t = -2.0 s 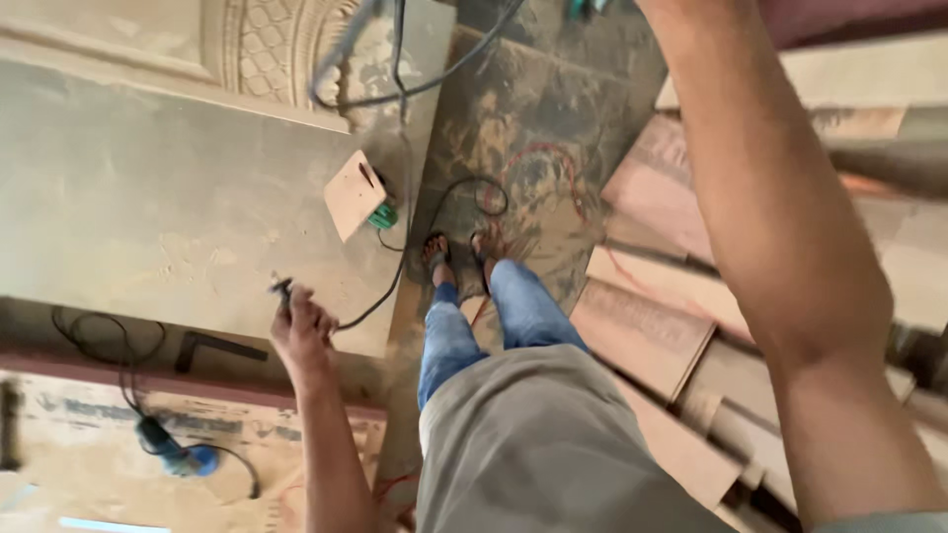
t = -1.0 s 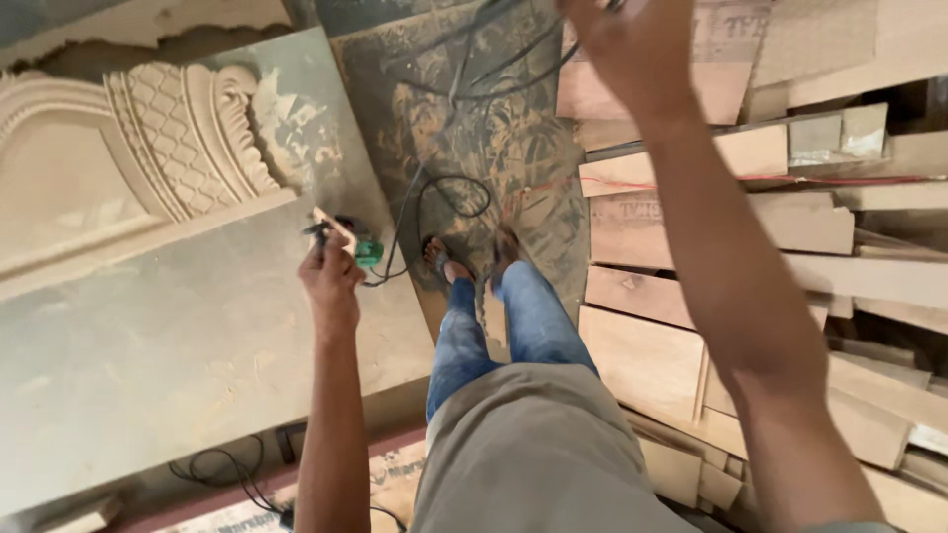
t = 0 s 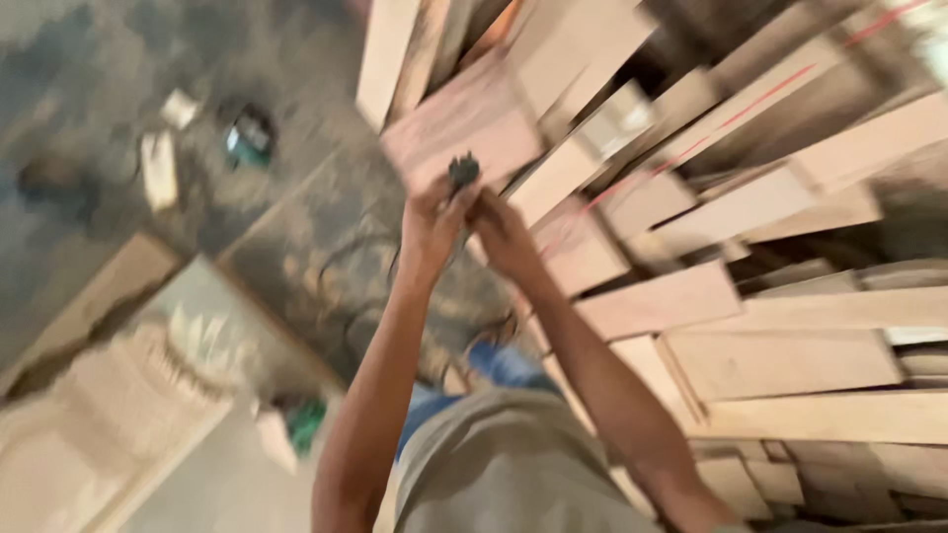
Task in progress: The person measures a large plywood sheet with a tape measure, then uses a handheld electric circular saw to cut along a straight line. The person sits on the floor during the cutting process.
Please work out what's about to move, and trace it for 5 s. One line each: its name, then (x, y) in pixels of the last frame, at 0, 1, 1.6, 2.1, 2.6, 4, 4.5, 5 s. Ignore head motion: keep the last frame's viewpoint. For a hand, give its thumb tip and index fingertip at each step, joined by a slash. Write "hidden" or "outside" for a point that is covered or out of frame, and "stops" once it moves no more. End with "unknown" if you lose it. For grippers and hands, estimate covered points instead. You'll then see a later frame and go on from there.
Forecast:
black power cord with plug: (461, 175) outside outside outside (799, 31) (308, 296) stops
green circular saw with wooden base plate: (289, 429) (289, 429) (289, 429) (289, 429) (289, 429) (289, 429) (289, 429) (309, 383)
left hand: (467, 188)/(470, 184) (595, 78)/(590, 86) (654, 21)/(646, 31) (651, 37)/(647, 46) (618, 75)/(615, 80) (266, 501)/(283, 467) (342, 495)/(354, 477) (364, 454)/(372, 442)
right hand: (471, 208)/(462, 196) outside outside outside unknown

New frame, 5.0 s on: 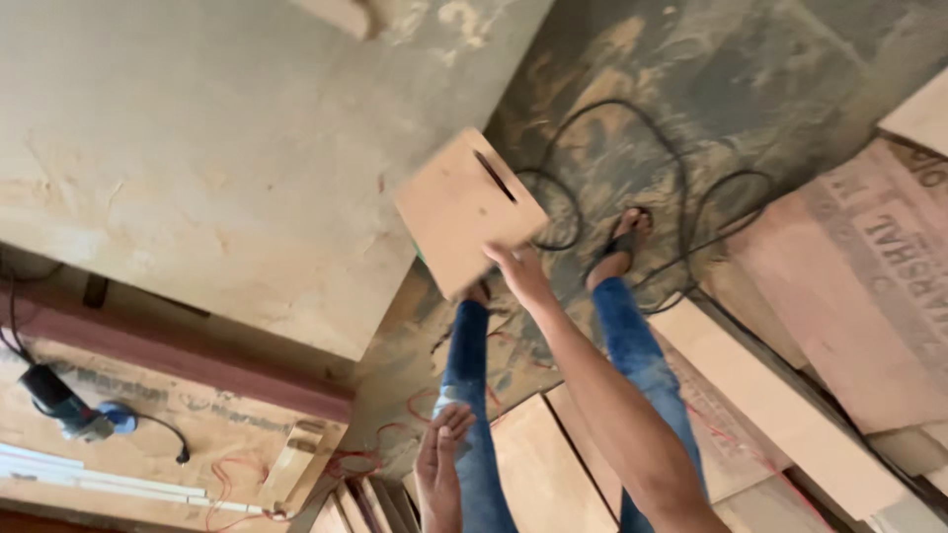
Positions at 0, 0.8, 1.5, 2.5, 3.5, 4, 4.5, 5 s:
green circular saw with wooden base plate: (471, 212) (723, 84) hidden hidden hidden (719, 81) stops
red extension wire with white socket: (244, 486) (244, 486) (244, 486) (244, 486) outside outside outside outside
left hand: (443, 431)/(453, 409) (606, 334)/(603, 316) outside outside (433, 497)/(438, 476) outside outside outside
right hand: (491, 246)/(487, 248) (707, 149)/(697, 155) outside outside outside outside outside outside

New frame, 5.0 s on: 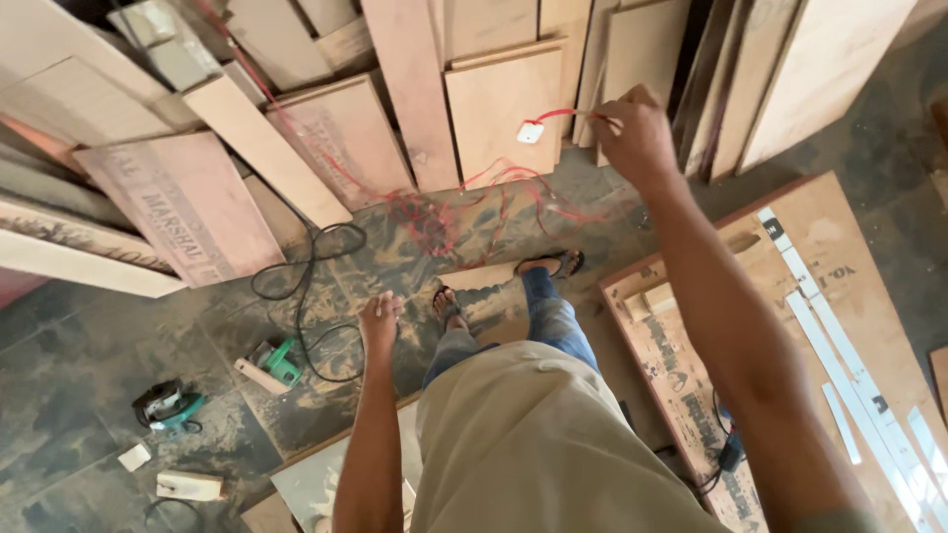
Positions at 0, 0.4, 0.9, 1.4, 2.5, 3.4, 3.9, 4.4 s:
red extension wire with white socket: (496, 185) (487, 191) (471, 195) (460, 179) hidden hidden hidden hidden
left hand: (388, 290)/(395, 293) (418, 258)/(421, 254) (398, 285)/(401, 280) (423, 272)/(428, 273) outside outside outside outside
right hand: (595, 120)/(597, 111) (561, 147)/(565, 150) (527, 130)/(534, 133) (533, 227)/(531, 227) outside outside outside outside

